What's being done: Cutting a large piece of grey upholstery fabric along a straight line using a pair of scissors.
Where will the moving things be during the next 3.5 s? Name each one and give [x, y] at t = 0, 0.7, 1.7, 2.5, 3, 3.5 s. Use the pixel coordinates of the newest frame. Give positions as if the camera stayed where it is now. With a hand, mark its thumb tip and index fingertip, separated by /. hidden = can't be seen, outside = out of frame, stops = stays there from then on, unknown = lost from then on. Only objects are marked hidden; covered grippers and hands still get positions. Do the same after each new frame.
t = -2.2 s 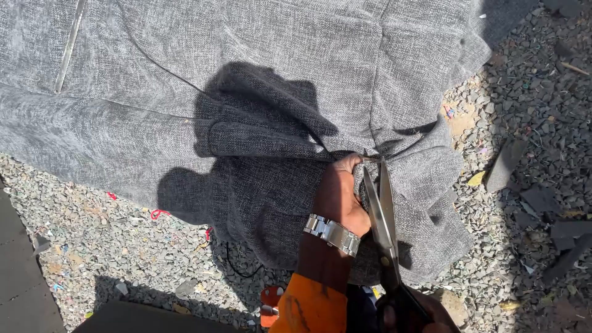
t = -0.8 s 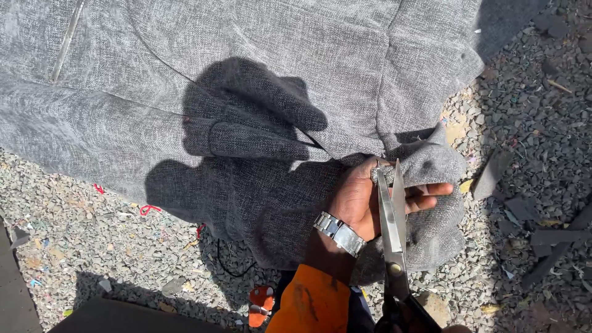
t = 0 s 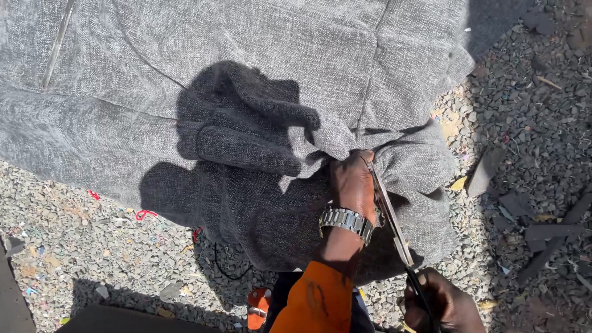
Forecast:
large black-handled scissors: [403, 252] [411, 245] [384, 250] [370, 244] [377, 253] [402, 134]
left hand: [372, 151]/[353, 158] [349, 149]/[413, 165] [358, 163]/[354, 157] [344, 164]/[338, 157] [326, 158]/[337, 158] [325, 173]/[323, 179]
right hand: [407, 308]/[404, 293] [443, 292]/[410, 293] [415, 315]/[373, 311] [372, 282]/[377, 304] [378, 310]/[362, 303] [364, 181]/[382, 177]

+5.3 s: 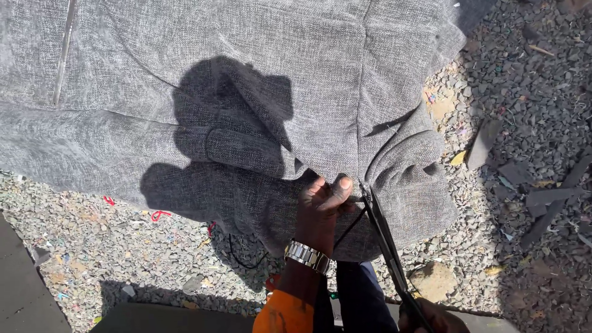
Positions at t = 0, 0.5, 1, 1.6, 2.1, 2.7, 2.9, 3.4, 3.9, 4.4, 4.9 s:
large black-handled scissors: hidden [393, 262] [381, 255] [408, 248] [412, 248] [398, 249] [405, 247] [398, 246] [388, 243] [379, 240] [395, 235]
left hand: [348, 180]/[319, 175] [348, 178]/[320, 172] [352, 183]/[356, 179] [367, 158]/[368, 156] [371, 152]/[378, 146] [374, 158]/[375, 150] [373, 166]/[375, 151] [365, 164]/[374, 162] [361, 160]/[353, 165] [349, 191]/[344, 166] [346, 166]/[329, 174]

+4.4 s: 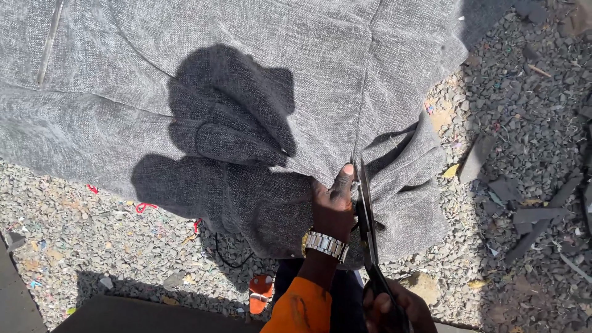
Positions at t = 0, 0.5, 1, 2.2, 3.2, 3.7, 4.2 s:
large black-handled scissors: [370, 248] [386, 244] [373, 258] hidden hidden [387, 259] [365, 244]
large grey upholstery fabric: [252, 97] [250, 100] [248, 100] [249, 104] [238, 104] stops
left hand: [342, 195]/[339, 169] [341, 169]/[324, 177] [341, 175]/[334, 175] [352, 203]/[306, 184] [361, 204]/[339, 220] [356, 197]/[345, 207] [345, 189]/[322, 204]
right hand: [382, 301]/[366, 301] [366, 287]/[394, 280] [402, 311]/[376, 318] unknown

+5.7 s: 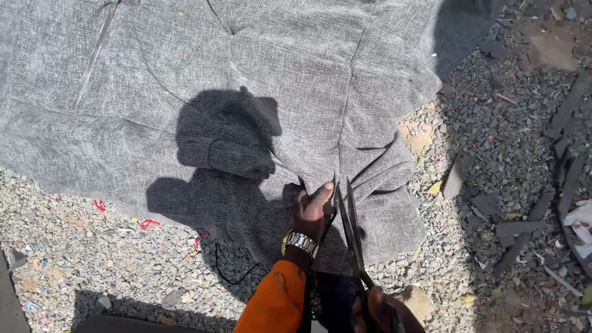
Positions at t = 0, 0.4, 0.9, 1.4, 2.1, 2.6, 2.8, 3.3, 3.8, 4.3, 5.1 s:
large black-handled scissors: [356, 254] [352, 252] [353, 247] [351, 241] [359, 241] [350, 226] [364, 240] [360, 236] [359, 239] [355, 236] [352, 224]
left hand: [327, 184]/[309, 198] [326, 193]/[306, 192] [331, 197]/[308, 190] [324, 209]/[326, 204] [323, 201]/[321, 207] [337, 199]/[327, 212] [339, 194]/[327, 216] [334, 188]/[315, 200] [329, 201]/[333, 185] [334, 183]/[315, 194] [337, 200]/[334, 200]
right hand: [381, 287]/[355, 308] [364, 281]/[350, 303] [365, 274]/[352, 296] [351, 266]/[354, 292] [366, 274]/[367, 295] [349, 250]/[356, 272] [383, 282]/[404, 289] [391, 276]/[387, 280] [367, 276]/[366, 286] [365, 267]/[358, 288] [356, 252]/[357, 276]

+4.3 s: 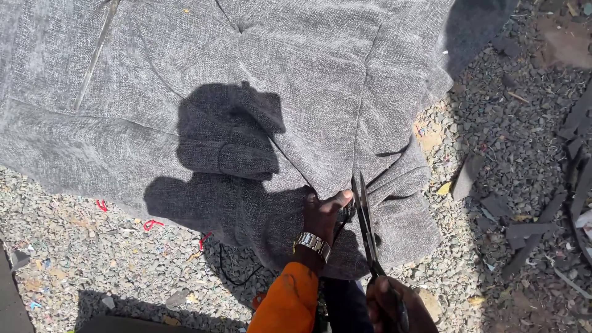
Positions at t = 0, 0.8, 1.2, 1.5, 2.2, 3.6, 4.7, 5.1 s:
large black-handled scissors: [369, 245] [366, 233] [365, 234] [368, 236] [384, 241] [366, 233] [360, 232] [356, 226]
left hand: [348, 190]/[327, 199] [350, 206]/[347, 207] [342, 193]/[338, 190] [345, 190]/[327, 202] [346, 199]/[335, 221] [331, 175]/[332, 170] [329, 172]/[331, 173] [327, 176]/[330, 169]
right hand: [381, 278]/[372, 299] [371, 263]/[372, 288] [373, 264]/[372, 289] [370, 265]/[375, 290] [407, 281]/[408, 298] [376, 266]/[365, 288] [372, 268]/[355, 283] [370, 252]/[348, 272]

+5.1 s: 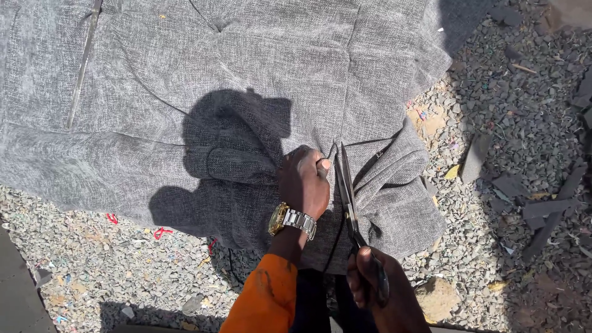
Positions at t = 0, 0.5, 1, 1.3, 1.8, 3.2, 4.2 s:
large black-handled scissors: [352, 219] [357, 222] [359, 221] [357, 225] [349, 209] [359, 210] [356, 206]
left hand: [320, 170]/[323, 163] [342, 189]/[323, 168] [338, 173]/[340, 174] [332, 182]/[330, 183] [333, 181]/[320, 186] [334, 161]/[335, 163] [337, 165]/[335, 161]
right hand: [368, 246]/[348, 268] [363, 246]/[356, 273] [365, 243]/[360, 273] [359, 252]/[358, 274] [357, 237]/[354, 266] [366, 241]/[367, 272] [363, 228]/[364, 253]

